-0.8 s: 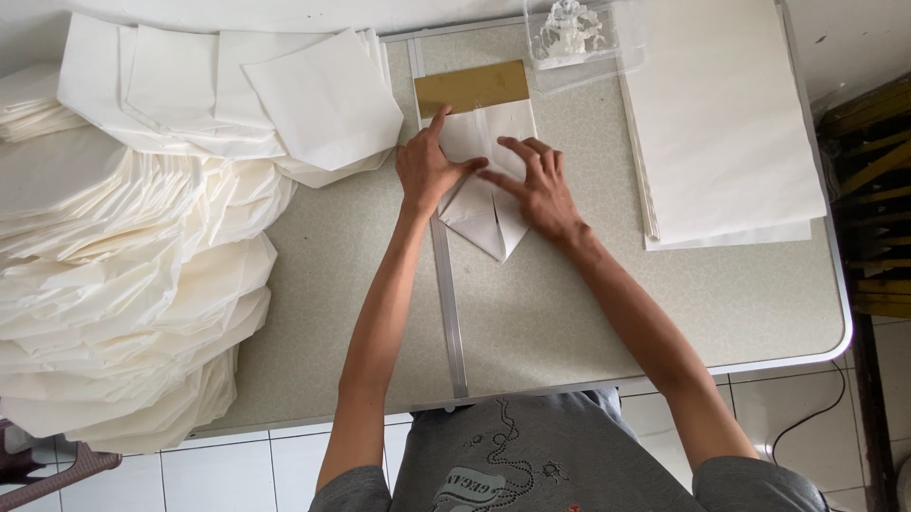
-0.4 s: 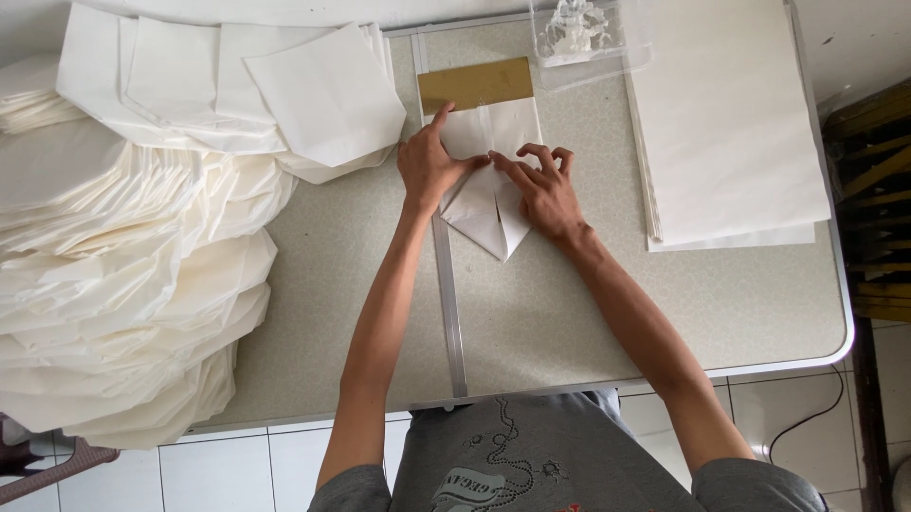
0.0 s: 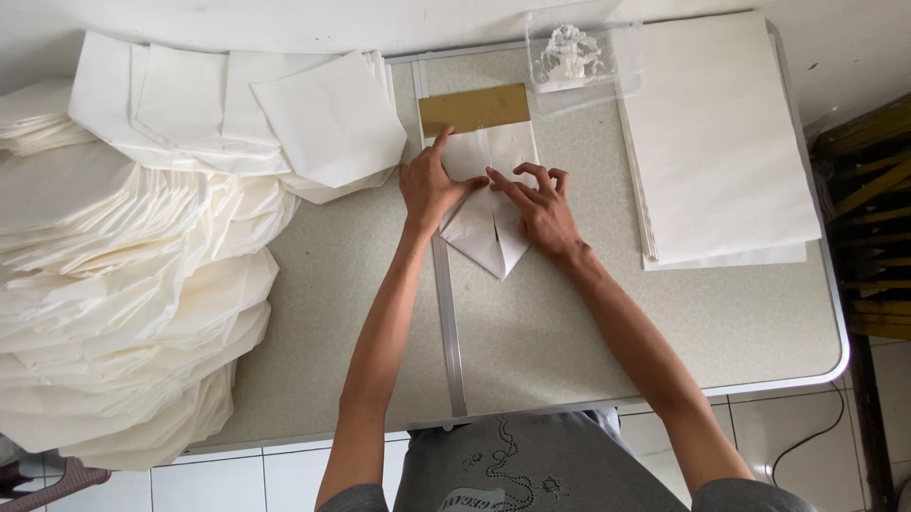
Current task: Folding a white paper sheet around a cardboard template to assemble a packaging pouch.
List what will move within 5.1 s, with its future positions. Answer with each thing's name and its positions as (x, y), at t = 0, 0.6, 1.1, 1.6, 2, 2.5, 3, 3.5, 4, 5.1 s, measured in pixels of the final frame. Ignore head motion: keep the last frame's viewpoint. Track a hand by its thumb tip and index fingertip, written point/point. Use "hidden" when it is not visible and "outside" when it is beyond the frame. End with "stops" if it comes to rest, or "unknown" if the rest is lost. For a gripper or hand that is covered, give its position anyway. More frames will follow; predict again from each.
left hand: (493, 182)/(452, 126) (493, 182)/(452, 126) (495, 180)/(452, 126) (492, 180)/(453, 124) (488, 180)/(452, 124) (489, 179)/(454, 122) (489, 181)/(453, 123) (486, 179)/(453, 124) (471, 174)/(443, 124) (465, 209)/(468, 168)
right hand: (528, 190)/(491, 173) (535, 189)/(497, 170) (537, 189)/(498, 165) (477, 236)/(482, 190) (480, 224)/(483, 186) (476, 235)/(472, 194) (479, 230)/(478, 187) (485, 239)/(479, 183) (495, 211)/(501, 166) (505, 215)/(506, 162)

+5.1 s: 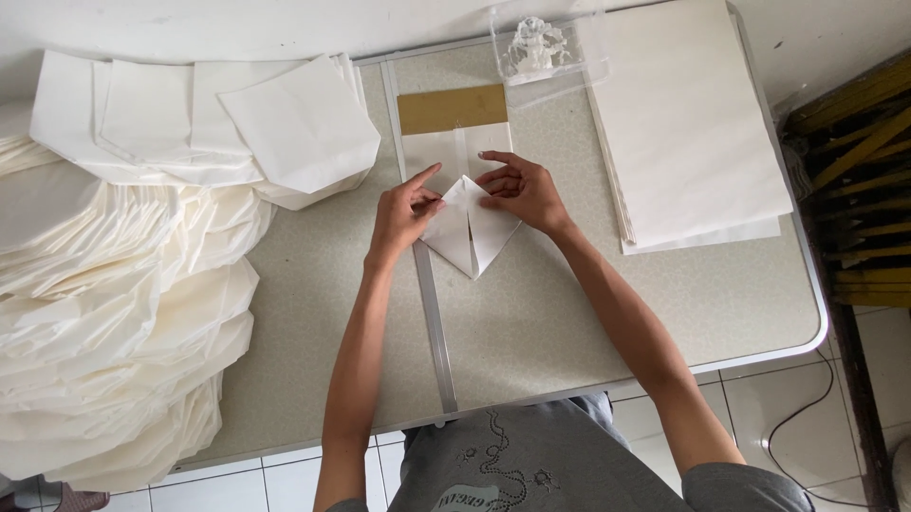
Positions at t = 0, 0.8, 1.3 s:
left hand: (443, 205)/(443, 164) (465, 217)/(454, 192) (461, 222)/(457, 205)
right hand: (483, 208)/(480, 155) (482, 204)/(477, 167) (491, 211)/(474, 176)

